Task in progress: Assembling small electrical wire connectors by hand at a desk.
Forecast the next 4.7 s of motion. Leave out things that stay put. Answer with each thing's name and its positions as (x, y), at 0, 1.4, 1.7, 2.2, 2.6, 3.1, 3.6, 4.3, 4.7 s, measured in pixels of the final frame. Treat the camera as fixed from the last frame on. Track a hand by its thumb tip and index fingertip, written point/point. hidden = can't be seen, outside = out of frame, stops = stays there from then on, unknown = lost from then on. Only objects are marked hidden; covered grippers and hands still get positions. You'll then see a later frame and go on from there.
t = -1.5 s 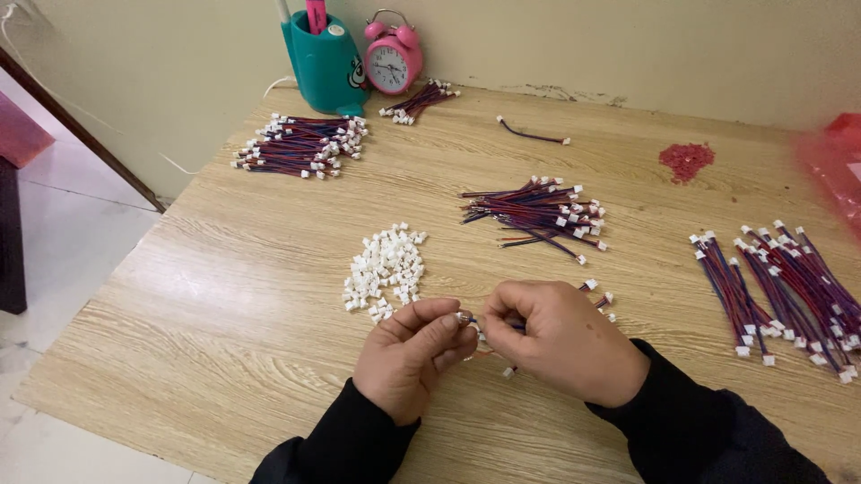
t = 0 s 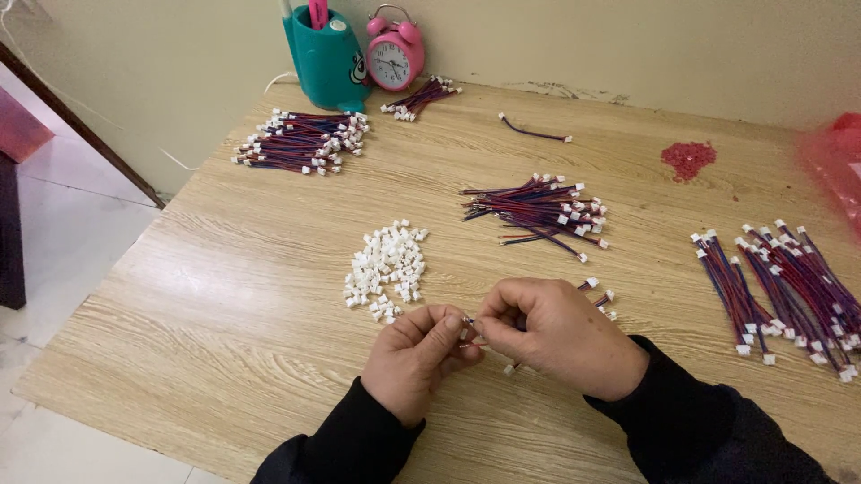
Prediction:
left hand: (456, 320)/(462, 326) (457, 318)/(463, 315) (454, 318)/(459, 320) (458, 319)/(461, 324) (456, 319)/(459, 326) (449, 318)/(453, 308) stops

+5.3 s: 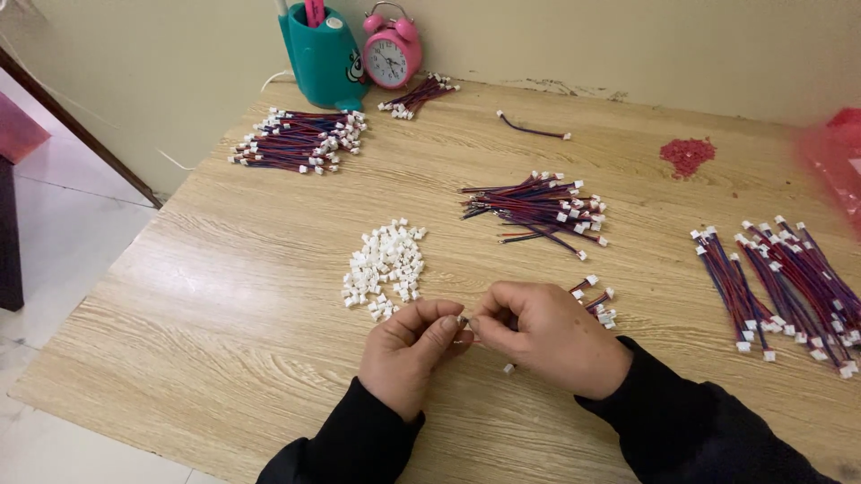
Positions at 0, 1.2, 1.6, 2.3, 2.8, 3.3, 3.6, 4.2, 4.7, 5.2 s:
red and blue wire with white plug: (506, 321) (563, 288) (578, 317) (576, 319) (572, 306) stops
small white connector housing: (461, 320) (521, 272) (540, 298) (536, 302) (531, 292) (526, 288) (520, 281) (516, 283) (517, 283) (522, 287)
left hand: (453, 324)/(455, 311) (511, 277)/(513, 267) (531, 301)/(536, 294) (529, 304)/(534, 300) (523, 295)/(528, 290) (519, 291)/(523, 283) (516, 279)/(516, 273) (513, 286)/(511, 267) stops
right hand: (473, 323)/(478, 336) (546, 279)/(546, 292) (560, 310)/(564, 323) (552, 311)/(552, 321) (547, 301)/(546, 314) (547, 298)/(548, 308) (541, 304)/(536, 302) (550, 300)/(554, 301) (550, 299)/(555, 300) (552, 301)/(561, 305)

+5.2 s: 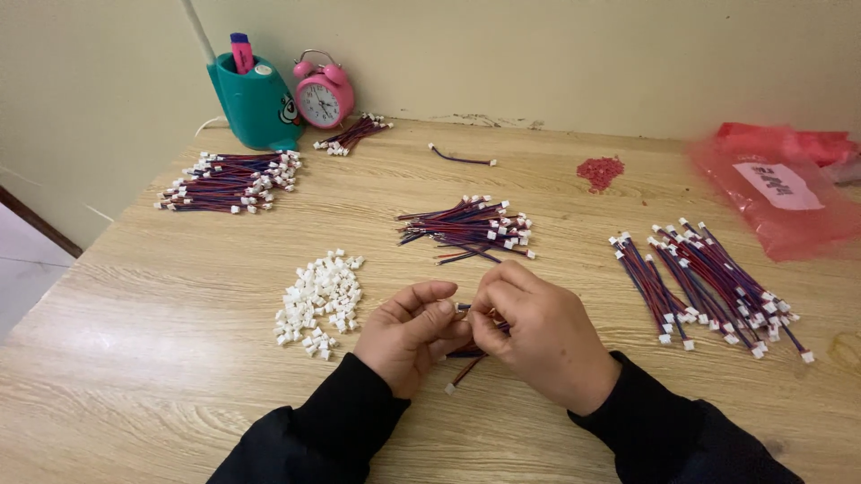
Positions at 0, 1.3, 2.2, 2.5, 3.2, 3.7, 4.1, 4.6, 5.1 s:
red and blue wire with white plug: (476, 253) (484, 251) (479, 272) (447, 311) (478, 281) (499, 306) (500, 293) (497, 291) (491, 302)
left hand: (449, 311)/(448, 290) (478, 332)/(466, 314) (455, 307)/(440, 260) (467, 314)/(462, 286) (428, 300)/(433, 299) (451, 310)/(457, 306) (439, 294)/(441, 287) (441, 296)/(445, 300) (446, 306)/(448, 310)
right hand: (478, 315)/(485, 317) (512, 272)/(520, 268) (506, 271)/(513, 261) (473, 311)/(479, 304) (526, 277)/(521, 261) (467, 306)/(473, 314) (486, 291)/(486, 303) (482, 289)/(482, 301) (468, 305)/(471, 314)

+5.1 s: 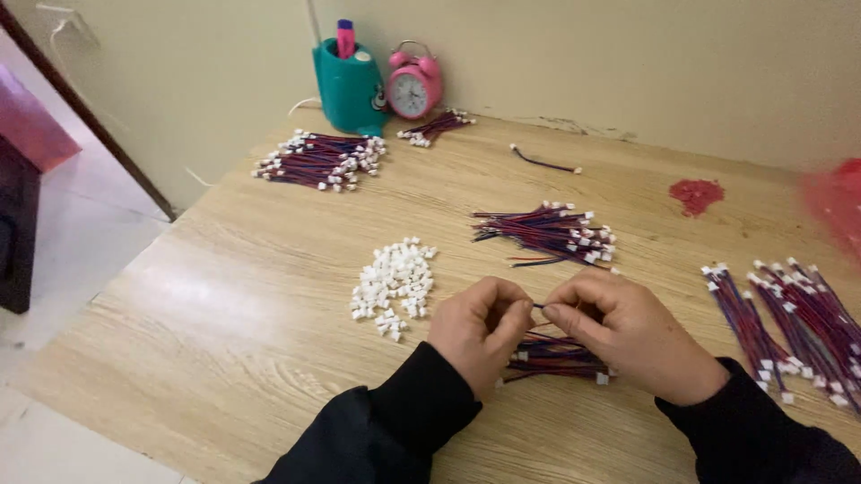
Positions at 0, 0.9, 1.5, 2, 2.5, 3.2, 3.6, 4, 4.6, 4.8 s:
small white connector housing: hidden hidden (512, 300) (516, 304) (518, 307) (521, 311) (522, 305) (524, 312) (526, 305) (524, 302)
left hand: (524, 306)/(526, 311) (444, 248)/(439, 244) (510, 304)/(516, 293) (511, 306)/(517, 294) (510, 310)/(519, 298) (515, 314)/(521, 302) (516, 304)/(520, 291) (520, 309)/(524, 302) (520, 302)/(525, 295) (519, 301)/(523, 293)

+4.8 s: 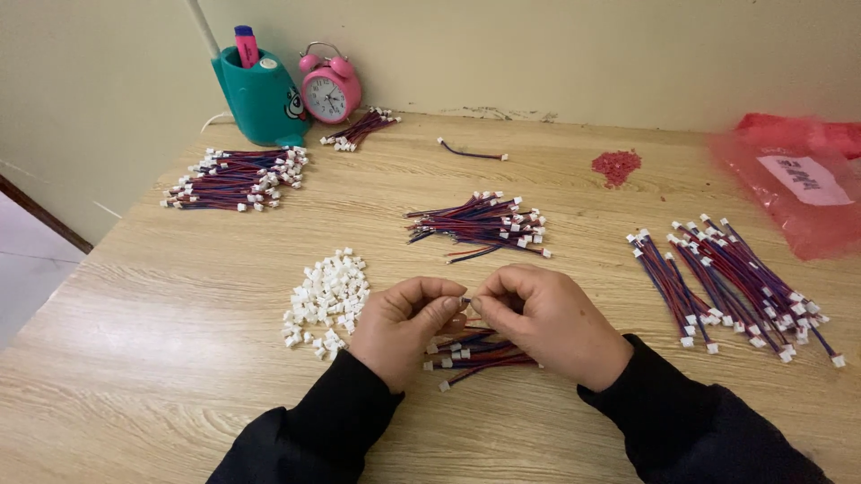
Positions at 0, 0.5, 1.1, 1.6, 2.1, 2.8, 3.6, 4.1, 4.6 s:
red and blue wire with white plug: (509, 302) (504, 306) (497, 297) (502, 300) (502, 301) (499, 305) (498, 341) (498, 341) hidden
left hand: (457, 300)/(461, 291) (460, 302)/(465, 294) (445, 290)/(452, 282) (448, 294)/(455, 287) (450, 294)/(456, 288) (454, 296)/(458, 289) (449, 300)/(454, 292) (449, 301)/(456, 293) (464, 267)/(455, 232)
right hand: (480, 306)/(481, 310) (472, 302)/(476, 313) (472, 298)/(463, 295) (483, 302)/(489, 307) (483, 299)/(490, 309) (470, 301)/(475, 306) (543, 261)/(556, 261) (533, 263)/(542, 264) (540, 232)/(539, 220)

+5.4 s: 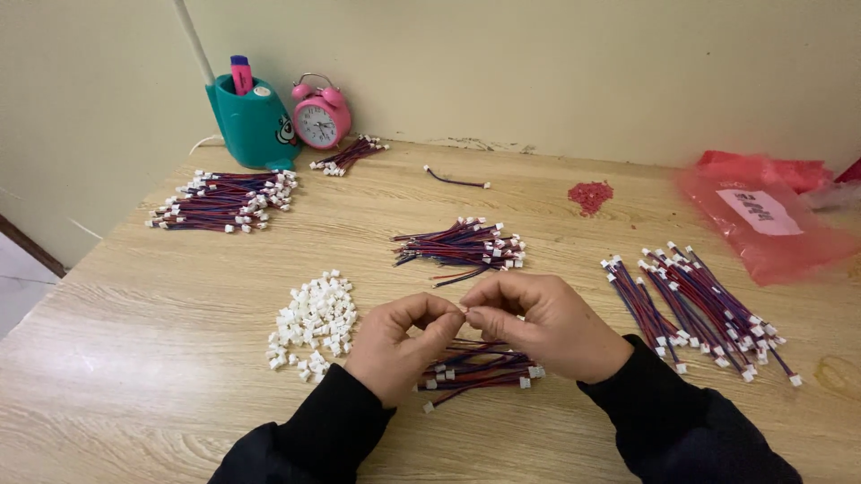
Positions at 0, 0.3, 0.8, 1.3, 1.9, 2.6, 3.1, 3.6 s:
red and blue wire with white plug: (430, 324) (469, 288) (494, 323) (499, 314) (490, 311) (499, 309) stops
left hand: (458, 317)/(460, 325) (415, 303)/(420, 306) (447, 325)/(450, 322) (444, 312)/(444, 308) (447, 315)/(446, 314) (335, 266)/(332, 257) (367, 287)/(366, 277) (398, 295)/(393, 295)
right hand: (471, 314)/(461, 309) (519, 277)/(513, 269) (463, 322)/(464, 330) (478, 313)/(475, 322) (473, 313)/(462, 304) (480, 313)/(475, 315) (477, 310)/(474, 315) (474, 313)/(479, 328)

